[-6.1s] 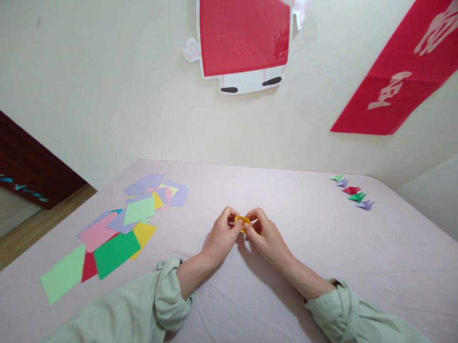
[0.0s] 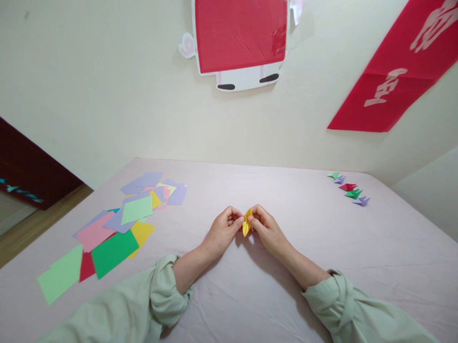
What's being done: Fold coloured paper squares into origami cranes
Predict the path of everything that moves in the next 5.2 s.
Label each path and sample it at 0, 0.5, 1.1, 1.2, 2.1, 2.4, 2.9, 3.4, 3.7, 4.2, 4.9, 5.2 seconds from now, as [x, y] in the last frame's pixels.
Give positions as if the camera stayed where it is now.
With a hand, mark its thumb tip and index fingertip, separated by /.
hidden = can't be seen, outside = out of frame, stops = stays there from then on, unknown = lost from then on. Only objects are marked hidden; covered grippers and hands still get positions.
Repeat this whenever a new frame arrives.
yellow origami paper: [247, 223] [246, 227] [247, 226] [246, 229] [243, 231] [243, 235] [244, 234] [244, 234] [244, 227] [247, 223] [247, 222] [247, 218]
left hand: [247, 218]/[243, 220] [247, 220]/[241, 221] [246, 219]/[242, 223] [245, 219]/[241, 223] [245, 218]/[243, 218] [245, 219]/[243, 222] [243, 218]/[242, 223] [244, 219]/[242, 223] [239, 213]/[240, 219] [248, 220]/[245, 226] [250, 220]/[245, 229] [252, 224]/[244, 232]

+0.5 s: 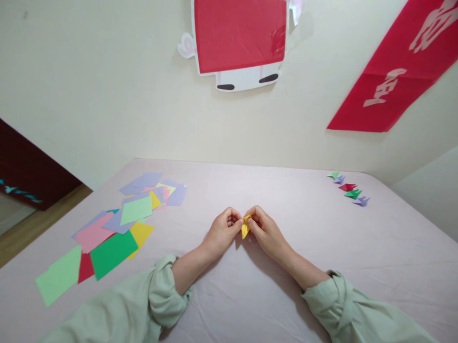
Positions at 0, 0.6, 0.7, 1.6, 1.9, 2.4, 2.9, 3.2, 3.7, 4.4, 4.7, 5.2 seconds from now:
yellow origami paper: [245, 227] [246, 227] [246, 230] [243, 232] [243, 235] [244, 234] [244, 234] [244, 227] [247, 223] [247, 222] [246, 218] [246, 216]
left hand: [246, 220]/[241, 222] [246, 220]/[242, 223] [245, 220]/[241, 223] [244, 218]/[242, 218] [245, 219]/[243, 222] [243, 218]/[241, 223] [243, 219]/[242, 223] [239, 213]/[239, 219] [248, 220]/[245, 226] [250, 220]/[245, 229] [251, 224]/[243, 232] [250, 226]/[242, 233]

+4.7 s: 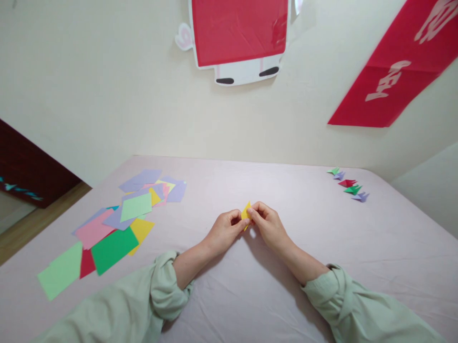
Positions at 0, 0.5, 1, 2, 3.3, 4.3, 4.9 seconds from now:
left hand: [251, 220]/[243, 228] [250, 222]/[242, 228] [252, 224]/[247, 227] [240, 217]/[241, 217] [241, 215]/[240, 214] [235, 210]/[238, 209] [233, 208]/[236, 208]
right hand: [247, 209]/[250, 217] [248, 208]/[252, 219] [250, 206]/[254, 219] [246, 210]/[245, 218] [249, 218]/[241, 203] [246, 219]/[243, 216] [243, 223]/[241, 218]

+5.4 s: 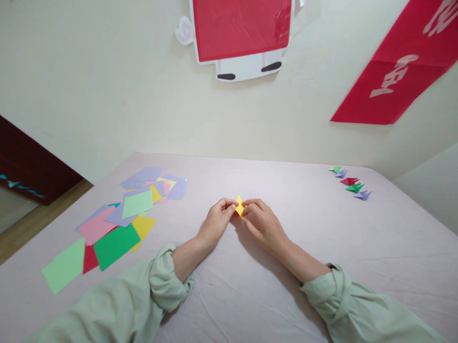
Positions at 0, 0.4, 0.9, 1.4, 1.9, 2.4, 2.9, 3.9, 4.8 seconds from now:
yellow origami paper: [240, 207] [239, 207] [240, 208] [240, 207] [241, 206] [242, 206] [240, 209] [243, 217] [244, 214]
left hand: [236, 206]/[238, 205] [236, 206]/[238, 205] [237, 207]/[239, 206] [238, 208]/[240, 207] [245, 212]/[241, 210] [246, 214]/[240, 212] [241, 218]/[243, 203] [242, 217]/[245, 214] [240, 212]/[242, 213]

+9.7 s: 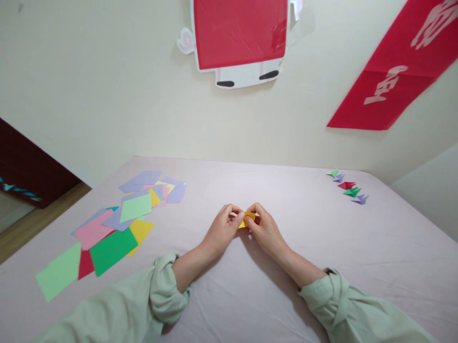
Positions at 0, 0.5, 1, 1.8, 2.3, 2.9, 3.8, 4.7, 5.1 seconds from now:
left hand: [244, 214]/[244, 216] [242, 211]/[242, 218] [243, 219]/[241, 216] [241, 221]/[241, 218] [239, 223]/[246, 219] [244, 218]/[241, 217] [241, 217]/[238, 216] [242, 217]/[242, 217] [244, 221]/[246, 221]
right hand: [245, 217]/[248, 219] [245, 217]/[247, 219] [245, 220]/[247, 220] [246, 220]/[244, 218] [247, 219]/[245, 219] [246, 216]/[242, 217] [246, 216]/[241, 216] [243, 221]/[235, 212] [243, 223]/[235, 209]

